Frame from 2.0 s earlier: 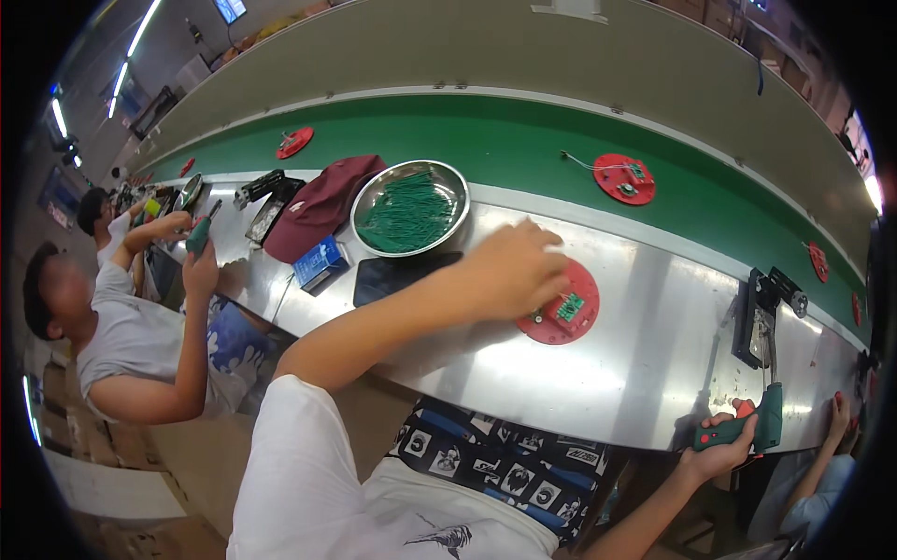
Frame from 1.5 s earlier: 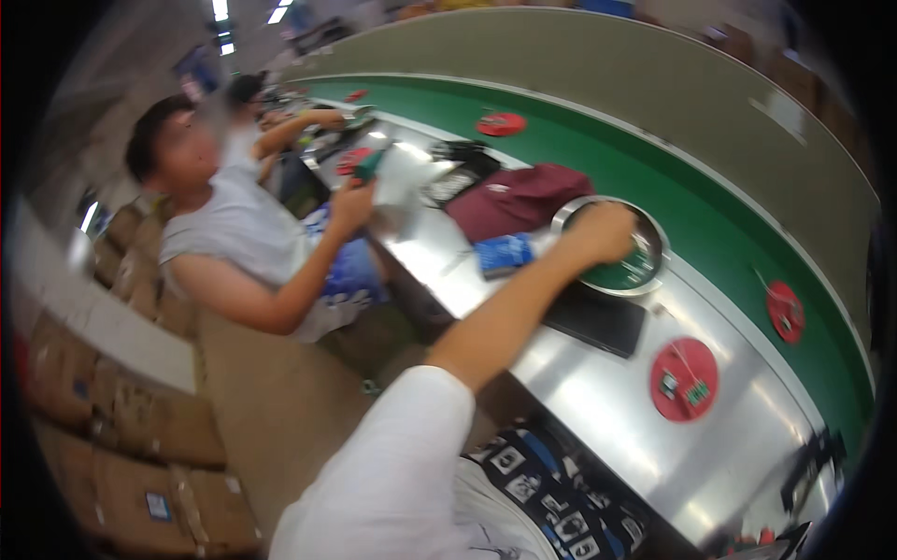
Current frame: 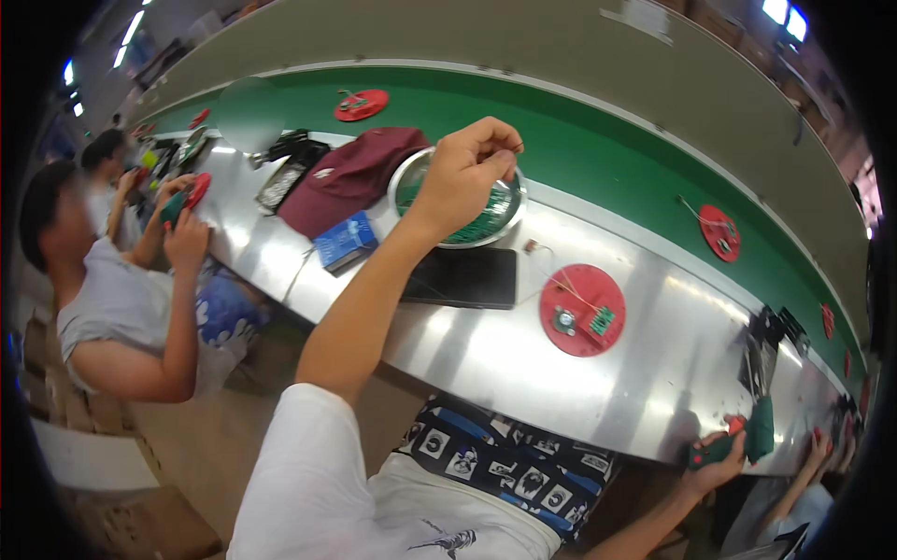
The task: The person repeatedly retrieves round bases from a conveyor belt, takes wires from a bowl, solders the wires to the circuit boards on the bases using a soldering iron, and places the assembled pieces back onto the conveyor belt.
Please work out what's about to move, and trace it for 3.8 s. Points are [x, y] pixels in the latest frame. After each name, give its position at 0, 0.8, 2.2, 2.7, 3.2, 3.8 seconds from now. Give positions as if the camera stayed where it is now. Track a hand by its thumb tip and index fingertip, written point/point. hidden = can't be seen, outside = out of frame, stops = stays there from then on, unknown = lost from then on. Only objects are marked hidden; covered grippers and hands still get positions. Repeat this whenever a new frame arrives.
green soldering gun: [757, 427] [665, 417] [697, 408] [707, 410] [709, 413] [668, 424]
thin green wire: [505, 154] [537, 266] hidden [538, 262] stops
left hand: [508, 156]/[516, 151] [575, 317]/[573, 312] unknown
right hand: [748, 432]/[737, 418] [638, 434]/[645, 409] [675, 428]/[680, 394] [689, 425]/[681, 403] [690, 424]/[684, 401] [636, 441]/[649, 410]

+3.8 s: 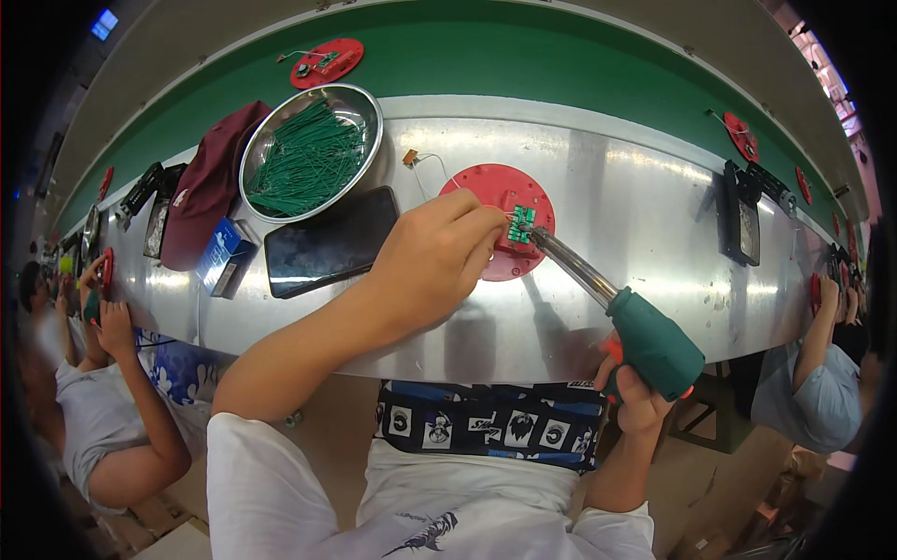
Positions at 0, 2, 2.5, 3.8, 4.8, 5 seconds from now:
green soldering gun: [650, 340] [724, 313] [727, 307] [731, 308] [639, 299] [644, 298]
red round base with circuit board: [496, 221] [548, 247] [700, 97] stops
red round base with circuit board: [327, 63] [327, 63] [447, 43] [493, 205] stops
thin green wire: hidden hidden hidden [343, 104] [453, 153] [456, 151]
left hand: [491, 238]/[498, 225] [511, 247]/[544, 185] [452, 59]/[438, 52] [344, 101]/[346, 94] [492, 218]/[488, 212] [492, 219]/[489, 213]
right hand: [616, 369]/[622, 327] [711, 328]/[687, 305] [713, 317]/[691, 298] [721, 318]/[696, 296] [612, 334]/[611, 302] [616, 330]/[613, 305]

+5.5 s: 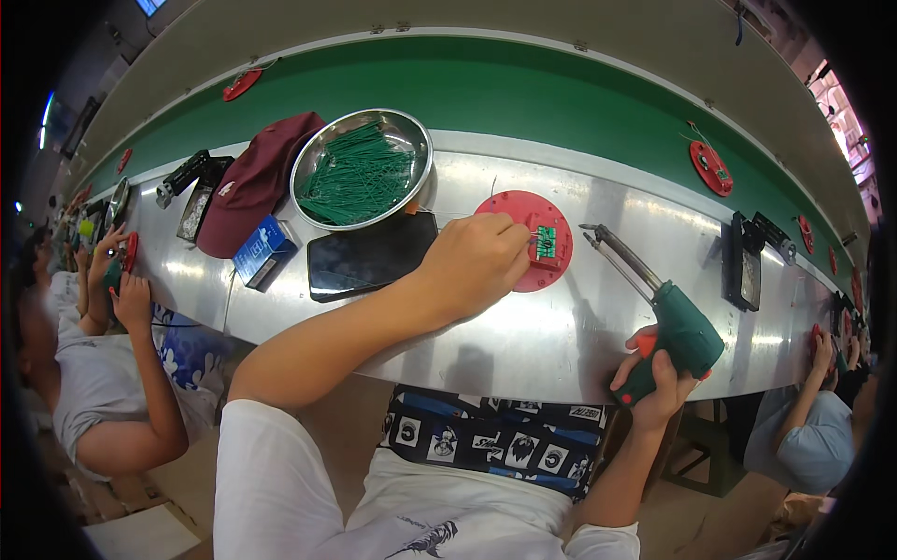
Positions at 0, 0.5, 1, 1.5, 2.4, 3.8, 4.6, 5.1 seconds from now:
green soldering gun: [684, 329] [679, 326] [661, 334] [651, 331] [690, 326] [723, 323] [724, 324] [733, 344]
red round base with circuit board: [242, 84] [242, 84] [242, 84] [242, 84] [242, 84] [242, 84] [385, 66] [565, 292]
thin green wire: [492, 189] [492, 187] [496, 186] [449, 219] [443, 216] hidden hidden hidden
left hand: [520, 251]/[517, 244] [522, 245]/[523, 238] [515, 237]/[531, 220] [517, 252]/[526, 242] [522, 249]/[528, 241] [430, 106]/[422, 62] [383, 87]/[375, 66] [554, 265]/[587, 261]
right hand: [661, 352]/[660, 314] [659, 349]/[659, 313] [630, 361]/[641, 319] [624, 358]/[627, 327] [669, 347]/[670, 311] [715, 335]/[695, 322] [716, 334]/[693, 323] [701, 334]/[685, 342]

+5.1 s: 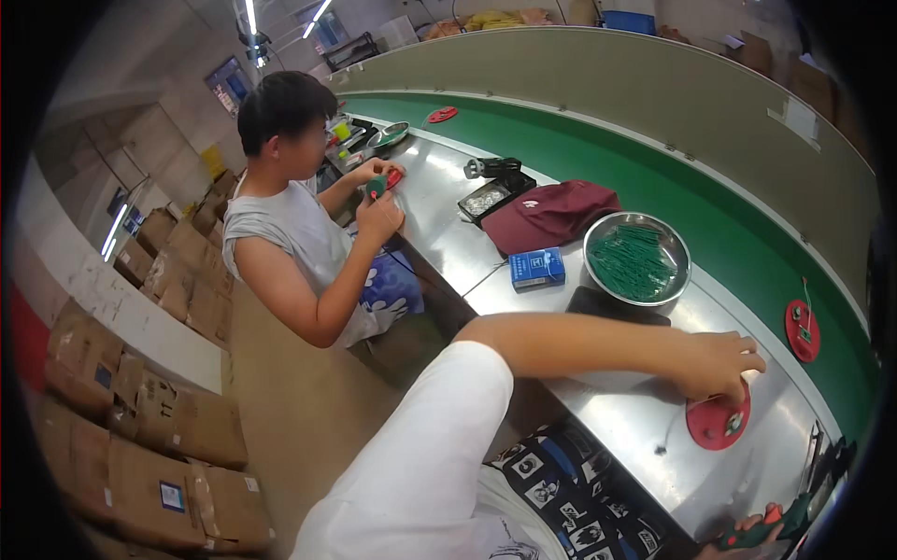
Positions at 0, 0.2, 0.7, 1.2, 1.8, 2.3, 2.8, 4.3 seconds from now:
green soldering gun: [788, 521] [788, 507] [792, 515] [792, 513] [792, 510] [766, 497] [741, 489] [748, 495]
red round base with circuit board: [718, 412] [704, 384] [706, 378] stops
thin green wire: hidden hidden hidden hidden [656, 228] [688, 307] [682, 317] [684, 318]
left hand: [712, 398]/[734, 407] [689, 381]/[706, 385] [704, 398]/[722, 363] [684, 270]/[687, 258] [656, 226]/[655, 223] [709, 367]/[715, 363] [699, 378]/[702, 372] [696, 379]/[706, 375]
right hand: [772, 505]/[760, 502] [781, 514]/[767, 504] [782, 522]/[774, 504] [784, 519]/[776, 503] [783, 514]/[776, 498] [740, 502]/[760, 476] [714, 502]/[726, 479] [720, 503]/[744, 474]

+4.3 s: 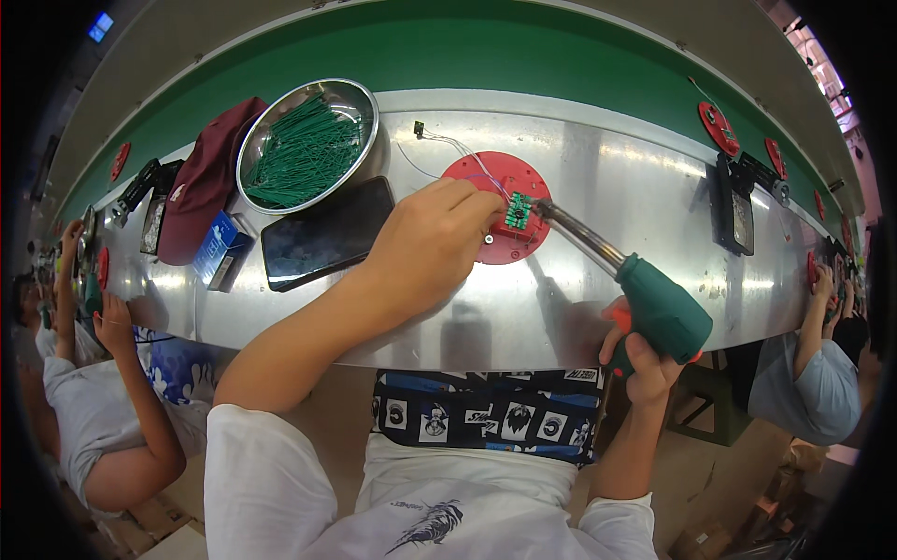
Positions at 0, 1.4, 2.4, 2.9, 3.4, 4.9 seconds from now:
green soldering gun: [662, 307] [758, 302] [731, 277] [728, 272] [729, 269] [716, 259]
red round base with circuit board: [495, 207] [495, 207] [534, 288] [555, 24] stops
left hand: [487, 222]/[497, 209] [492, 221]/[498, 209] [522, 299]/[565, 267] [326, 106]/[323, 90] [324, 288]/[321, 269] [303, 67]/[311, 50]
right hand: [631, 334]/[639, 284] [731, 327]/[714, 288] [721, 290]/[699, 272] [719, 283]/[696, 266] [720, 281]/[695, 268] [710, 267]/[680, 257]

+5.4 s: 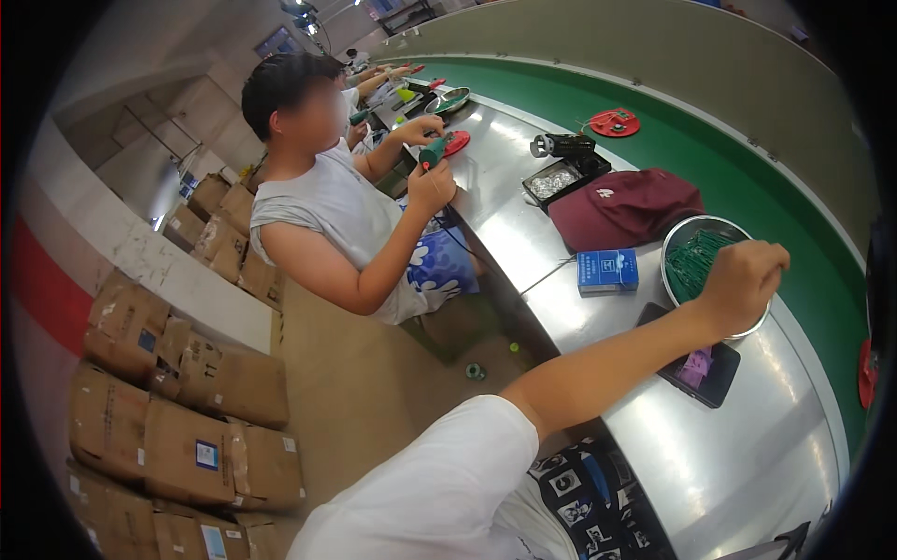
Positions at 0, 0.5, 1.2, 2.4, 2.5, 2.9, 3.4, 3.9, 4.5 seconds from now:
left hand: [775, 269]/[778, 266] [774, 277]/[778, 278] [771, 255]/[775, 255] [753, 224]/[762, 227] [759, 232]/[767, 230] [776, 261]/[779, 253] [776, 266]/[779, 262] unknown

